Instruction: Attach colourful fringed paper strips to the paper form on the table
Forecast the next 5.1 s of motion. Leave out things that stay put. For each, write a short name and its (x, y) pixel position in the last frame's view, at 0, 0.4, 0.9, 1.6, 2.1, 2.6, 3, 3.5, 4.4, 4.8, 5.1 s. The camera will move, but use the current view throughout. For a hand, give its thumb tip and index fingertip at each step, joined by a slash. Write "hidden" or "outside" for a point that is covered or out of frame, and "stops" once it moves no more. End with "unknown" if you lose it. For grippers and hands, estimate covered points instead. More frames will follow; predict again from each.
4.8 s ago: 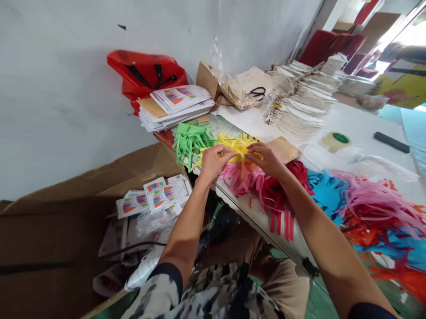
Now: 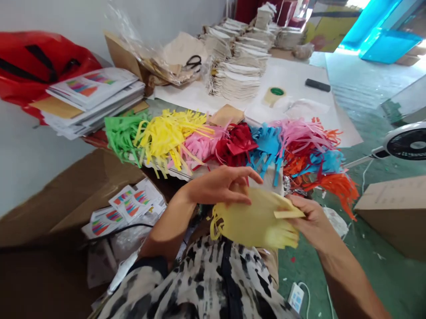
yellow fringed paper sheet: (256, 218) (271, 197) (266, 192) (263, 188) (263, 188) (261, 187) (271, 189) (260, 187) (261, 185) stops
left hand: (252, 202)/(259, 183) (264, 223)/(270, 198) (255, 203)/(261, 200) (251, 187)/(249, 186) (249, 183)/(246, 182) (249, 176)/(251, 172) (254, 192)/(264, 192) (238, 190)/(249, 193) (251, 183)/(246, 185) (248, 178)/(243, 182) (249, 178)/(248, 175)
right hand: (277, 212)/(282, 218) (281, 194)/(283, 198) (274, 214)/(264, 201) (277, 193)/(277, 196) (277, 191)/(277, 193) (275, 191)/(277, 193) (325, 187)/(325, 177) (272, 202)/(267, 193) (274, 188)/(275, 192) (272, 182)/(279, 191) (274, 183)/(279, 183)

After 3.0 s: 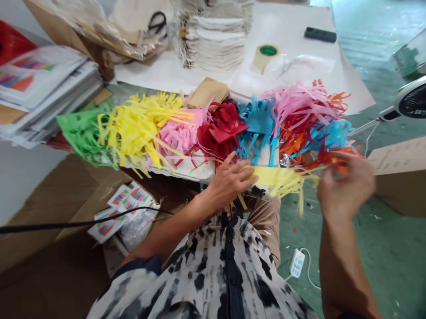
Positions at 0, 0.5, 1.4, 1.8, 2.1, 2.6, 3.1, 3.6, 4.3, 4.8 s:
yellow fringed paper sheet: (265, 176) (252, 176) (253, 173) (253, 171) (254, 171) (247, 171) (259, 173) (258, 172) (254, 168) (256, 168)
left hand: (246, 182)/(257, 180) (228, 181)/(240, 184) (241, 172)/(237, 175) (238, 167)/(233, 172) (239, 167)/(238, 163) (218, 166)/(223, 172) (252, 174)/(252, 175) (254, 172)/(250, 173) (254, 173)/(254, 167) (250, 175)/(251, 174)
right hand: (327, 168)/(327, 156) (266, 191)/(260, 180) (268, 175)/(269, 178) (266, 168)/(275, 176) (268, 168)/(274, 167) (271, 184)/(263, 178) (263, 178)/(264, 173) (259, 177)/(259, 169) (261, 171)/(258, 169) (261, 173)/(259, 173)

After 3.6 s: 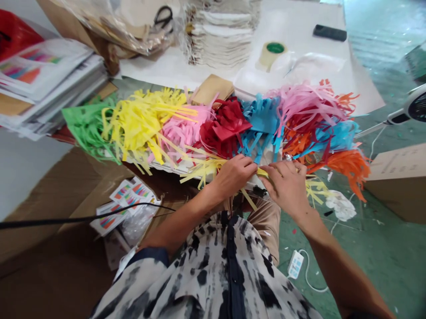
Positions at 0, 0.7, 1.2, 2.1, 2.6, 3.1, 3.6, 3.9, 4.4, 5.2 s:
yellow fringed paper sheet: (260, 171) (257, 168) (258, 168) (256, 168) (258, 168) (254, 169) (259, 169) (257, 167) (260, 167) (250, 181)
left hand: (256, 171)/(253, 172) (257, 172)/(256, 167) (252, 174)/(253, 174) (246, 165)/(241, 166) (250, 165)/(250, 164) (239, 165)/(243, 165) (256, 169)/(252, 167) (251, 165)/(246, 164) (249, 165)/(254, 163) (250, 194)/(249, 182)
right hand: (262, 177)/(262, 169) (264, 170)/(261, 168) (264, 172)/(261, 172) (270, 170)/(271, 171) (270, 171)/(266, 167) (270, 175)/(268, 176) (265, 170)/(265, 171) (267, 167)/(270, 169) (267, 168)/(264, 166) (254, 184)/(253, 182)

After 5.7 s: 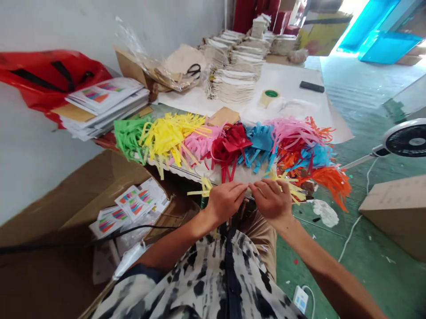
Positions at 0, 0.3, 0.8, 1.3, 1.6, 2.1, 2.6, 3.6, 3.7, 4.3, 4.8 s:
yellow fringed paper sheet: (248, 186) (243, 197) (249, 183) (238, 171) (229, 170) (231, 173) (232, 184) (242, 185) (249, 187) (252, 163) (252, 126)
left hand: (246, 190)/(251, 186) (260, 182)/(259, 184) (259, 169)/(256, 171) (248, 161)/(244, 161) (240, 154)/(239, 157) (236, 157)/(235, 160) (244, 181)/(245, 181) (257, 189)/(259, 182) (258, 189)/(259, 187) (240, 171)/(241, 175) (178, 145)/(179, 139)
right hand: (253, 185)/(251, 186) (263, 175)/(263, 175) (258, 165)/(256, 169) (256, 113)/(257, 113) (255, 116)/(256, 116) (241, 149)/(239, 148) (246, 182)/(248, 185) (260, 188)/(259, 190) (262, 188)/(261, 192) (285, 143)/(280, 142) (260, 150)/(254, 142)

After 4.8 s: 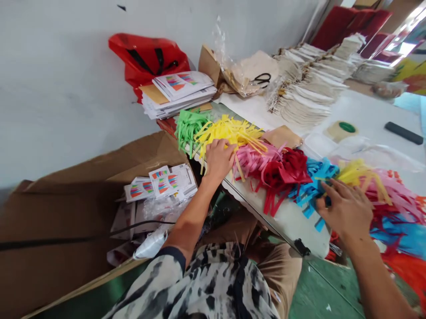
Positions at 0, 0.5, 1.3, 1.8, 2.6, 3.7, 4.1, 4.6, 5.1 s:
yellow fringed paper sheet: hidden (228, 133) (257, 99) (286, 130) (406, 260) (367, 299) (347, 263) (317, 237) (321, 243)
left hand: (233, 153)/(236, 147) (230, 146)/(233, 145) (210, 123)/(215, 116) (226, 139)/(229, 122) (414, 294)/outside (385, 307)/(410, 266) (353, 241)/(351, 243) (306, 215)/(322, 212) (298, 243)/(307, 242)
right hand: (324, 193)/(320, 181) (236, 146)/(234, 146) (288, 71)/(278, 80) unknown

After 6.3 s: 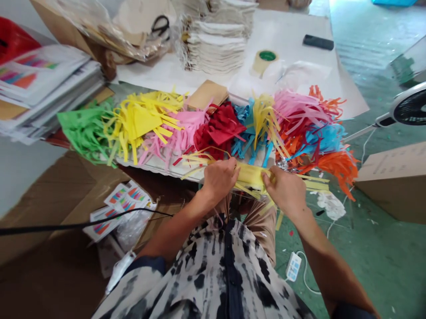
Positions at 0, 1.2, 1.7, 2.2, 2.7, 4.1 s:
yellow fringed paper sheet: (250, 176) (248, 173) (255, 176) (252, 181) (246, 184) (244, 182)
left hand: (237, 168)/(233, 167) (187, 153)/(197, 150) (249, 203)/(251, 177) (249, 210)/(254, 194) (237, 199)/(245, 195) (228, 177)/(224, 177)
right hand: (265, 175)/(271, 178) (264, 187)/(258, 179) (262, 194)/(258, 179) (261, 200)/(256, 192) (253, 202)/(247, 191) (259, 181)/(264, 185)

